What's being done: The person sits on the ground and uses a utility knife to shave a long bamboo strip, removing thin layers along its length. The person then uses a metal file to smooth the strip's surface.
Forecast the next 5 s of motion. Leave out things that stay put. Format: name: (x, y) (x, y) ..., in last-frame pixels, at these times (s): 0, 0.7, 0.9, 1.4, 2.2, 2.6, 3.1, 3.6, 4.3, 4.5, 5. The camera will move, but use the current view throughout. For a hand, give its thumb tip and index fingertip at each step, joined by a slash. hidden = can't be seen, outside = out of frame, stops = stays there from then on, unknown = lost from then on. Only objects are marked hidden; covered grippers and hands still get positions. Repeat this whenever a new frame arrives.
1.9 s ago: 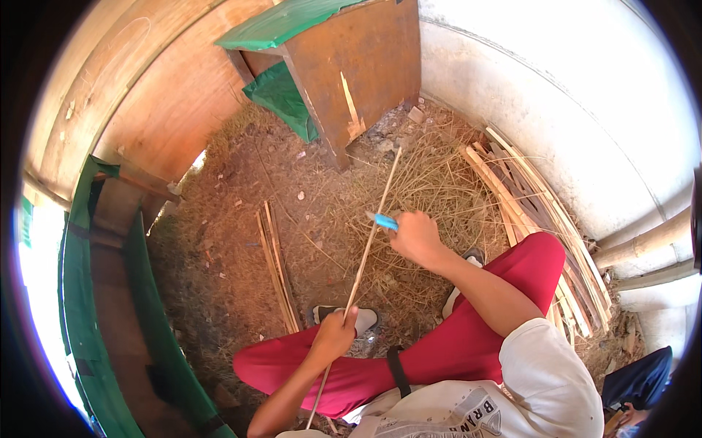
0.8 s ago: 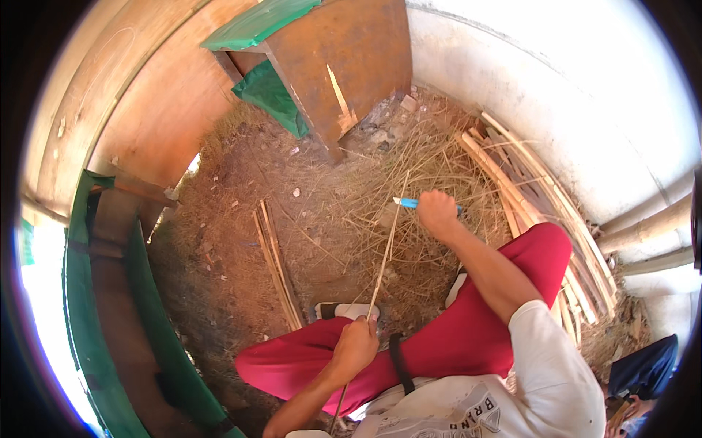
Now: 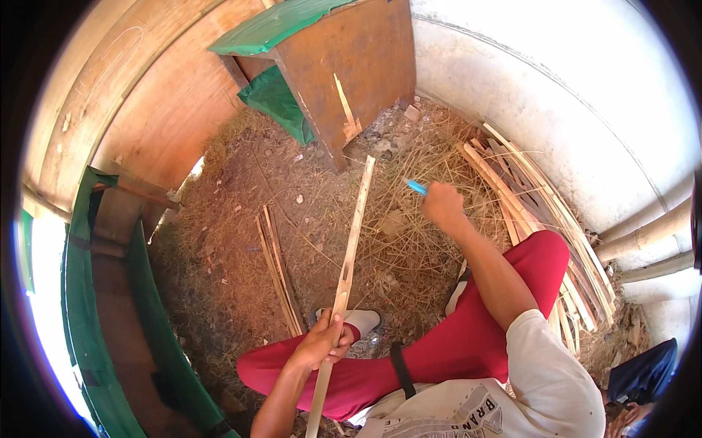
long bamboo strip: (343, 291) (352, 285) (353, 273) (366, 282) (348, 296) (351, 260) (350, 240) (344, 233) (347, 225) (335, 225) (329, 238)
blue utility knife: (429, 194) (397, 237) (396, 236) (405, 235) (434, 179) (433, 196) (459, 185) (466, 184) (466, 186) (453, 193) (428, 209)
left hand: (340, 313)/(345, 323) (355, 283)/(362, 290) (348, 276)/(362, 292) (359, 282)/(366, 304) (331, 334)/(325, 346) (331, 278)/(333, 287) (370, 336)/(362, 321) (471, 426)/(469, 414) (406, 300)/(395, 291) (387, 251)/(386, 242) (378, 215)/(377, 213)
right hand: (426, 200)/(432, 202) (391, 241)/(396, 239) (395, 241)/(398, 239) (405, 235)/(408, 235) (411, 183)/(423, 196) (414, 174)/(414, 192) (446, 159)/(447, 173) (460, 155)/(458, 168) (457, 159)/(454, 171) (444, 166)/(442, 180) (414, 184)/(411, 201)

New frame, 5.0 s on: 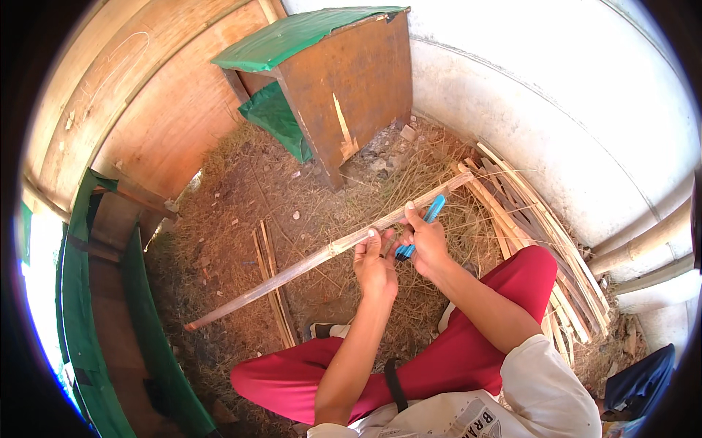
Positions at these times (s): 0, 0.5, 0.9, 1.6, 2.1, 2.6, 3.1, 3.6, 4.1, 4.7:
long bamboo strip: (326, 253) (296, 260) (198, 232) (384, 186) (390, 209) (380, 233) (378, 228) (382, 253) (397, 309) (375, 264)
blue utility knife: (422, 227) (434, 235) (436, 216) (442, 217) (419, 225) (418, 225) (407, 249) (413, 265) (441, 216) (405, 245)
left hand: (374, 231)/(373, 230) (355, 234)/(346, 232) (313, 291)/(305, 281) (351, 328)/(357, 325) (344, 324)/(341, 321) (354, 307)/(367, 314) (364, 293)/(376, 297) (375, 291)/(387, 298) (382, 330)/(392, 342) (355, 341)/(359, 343)
right hand: (409, 203)/(406, 219) (419, 211)/(421, 217) (416, 199)/(418, 202) (424, 199)/(416, 211) (393, 223)/(387, 226) (389, 227)/(387, 228) (395, 252)/(402, 252) (411, 270)/(416, 269) (438, 220)/(442, 221) (381, 242)/(381, 247)

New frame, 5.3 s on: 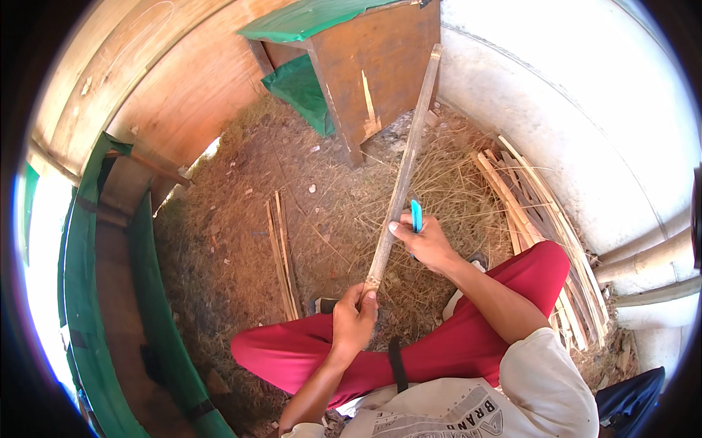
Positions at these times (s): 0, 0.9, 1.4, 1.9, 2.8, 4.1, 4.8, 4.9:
long bamboo strip: (387, 235) (391, 255) (399, 231) (378, 240) (374, 243) (376, 291) (357, 292) (357, 290)
blue utility knife: (418, 224) (437, 203) (436, 207) (425, 215) (420, 222) (431, 218) (446, 192) (442, 190)
left hand: (373, 293)/(370, 290) (361, 327)/(357, 325) (390, 259)/(385, 255) (367, 287)/(364, 283) (360, 274)/(370, 288) (354, 332)/(356, 350) (336, 349)/(334, 358) (338, 348)/(337, 356)
right hand: (392, 225)/(390, 229) (412, 195)/(414, 203) (410, 197)/(413, 208) (397, 211)/(393, 210) (406, 227)/(414, 228) (431, 216)/(434, 219) (436, 195)/(446, 204) (433, 195)/(442, 204)

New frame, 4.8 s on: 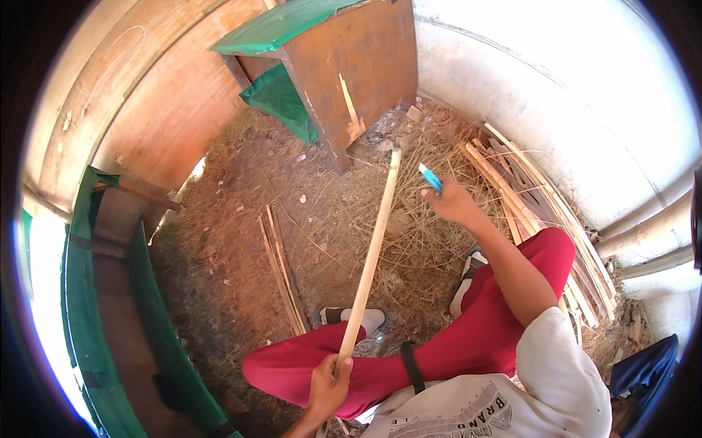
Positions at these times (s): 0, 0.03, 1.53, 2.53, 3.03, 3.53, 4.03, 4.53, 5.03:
long bamboo strip: (361, 299) (361, 298) (389, 315) (374, 286) (379, 265) (379, 279) (385, 303) (356, 317) (367, 274)
blue utility knife: (439, 187) (435, 186) (441, 203) (410, 247) (408, 251) (413, 238) (428, 210) (457, 197) (418, 242)
left hand: (347, 359)/(346, 368) (349, 358)/(349, 365) (364, 369)/(369, 390) (381, 324)/(379, 317) (385, 293)/(377, 297) (385, 309)/(374, 314) (380, 365)/(369, 372) (343, 387)/(342, 396) (354, 322)/(372, 335)
right hand: (429, 191)/(440, 199) (426, 192)/(436, 200) (429, 202)/(437, 203) (396, 249)/(398, 245) (396, 256)/(401, 252) (399, 244)/(407, 236) (418, 210)/(429, 213) (446, 195)/(460, 199) (404, 247)/(415, 249)

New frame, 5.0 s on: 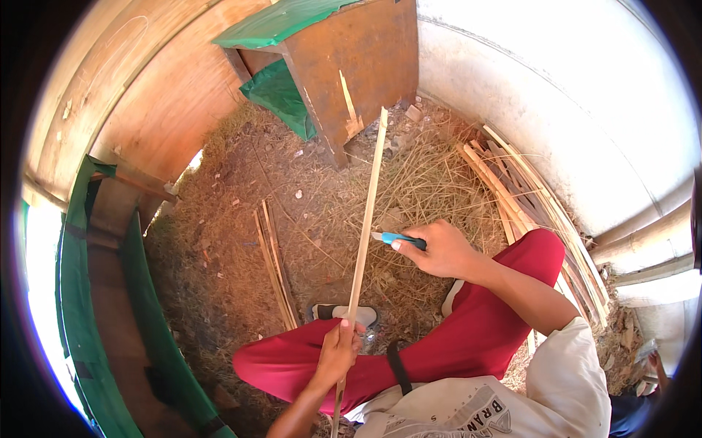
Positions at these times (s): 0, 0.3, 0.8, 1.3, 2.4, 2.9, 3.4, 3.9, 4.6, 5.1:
long bamboo strip: (359, 272) (365, 268) (367, 284) (369, 301) (366, 313) (365, 315) (363, 312) (326, 321) (339, 301) (341, 301)
blue utility knife: (410, 241) (396, 248) (401, 241) (417, 216) (421, 215) (419, 218) (418, 215) (446, 188) (427, 200) (426, 201)
left hand: (345, 319)/(362, 333) (354, 305)/(361, 320) (360, 316)/(358, 328) (354, 361)/(353, 374) (335, 382)/(338, 399) (334, 386)/(336, 400) (333, 384)/(334, 397) (306, 405)/(306, 412) (310, 391)/(308, 407) (317, 395)/(313, 409)
right hand: (396, 246)/(407, 249) (383, 252)/(392, 251) (386, 247)/(396, 241) (408, 218)/(416, 219) (409, 215)/(425, 221) (407, 217)/(425, 225) (408, 216)/(424, 224) (438, 185)/(446, 194) (416, 201)/(422, 201) (416, 206)/(424, 192)

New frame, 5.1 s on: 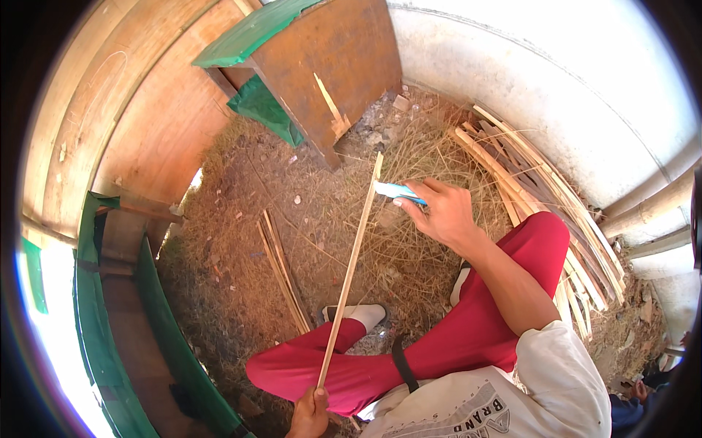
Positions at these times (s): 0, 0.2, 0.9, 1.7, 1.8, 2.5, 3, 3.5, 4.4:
long bamboo strip: (342, 303) (344, 302) (346, 300) (350, 300) (350, 300) (349, 300) (351, 273) (354, 267) (368, 286)
blue utility knife: (411, 196) (412, 197) (412, 198) (413, 206) (412, 206) (418, 205) (427, 202) (393, 235) (402, 222)
left hand: (324, 398)/(325, 410) (325, 396)/(326, 405) (321, 386)/(328, 396) (325, 384)/(333, 394) (324, 384)/(332, 393) (328, 380)/(335, 391) (331, 321)/(354, 334) (346, 284)/(359, 292) (357, 307)/(368, 321)
right hand: (400, 202)/(408, 187) (401, 203)/(408, 187) (406, 206)/(404, 169) (406, 208)/(400, 173) (407, 208)/(401, 173) (411, 201)/(410, 173) (417, 184)/(410, 188) (386, 236)/(392, 233) (388, 228)/(397, 222)

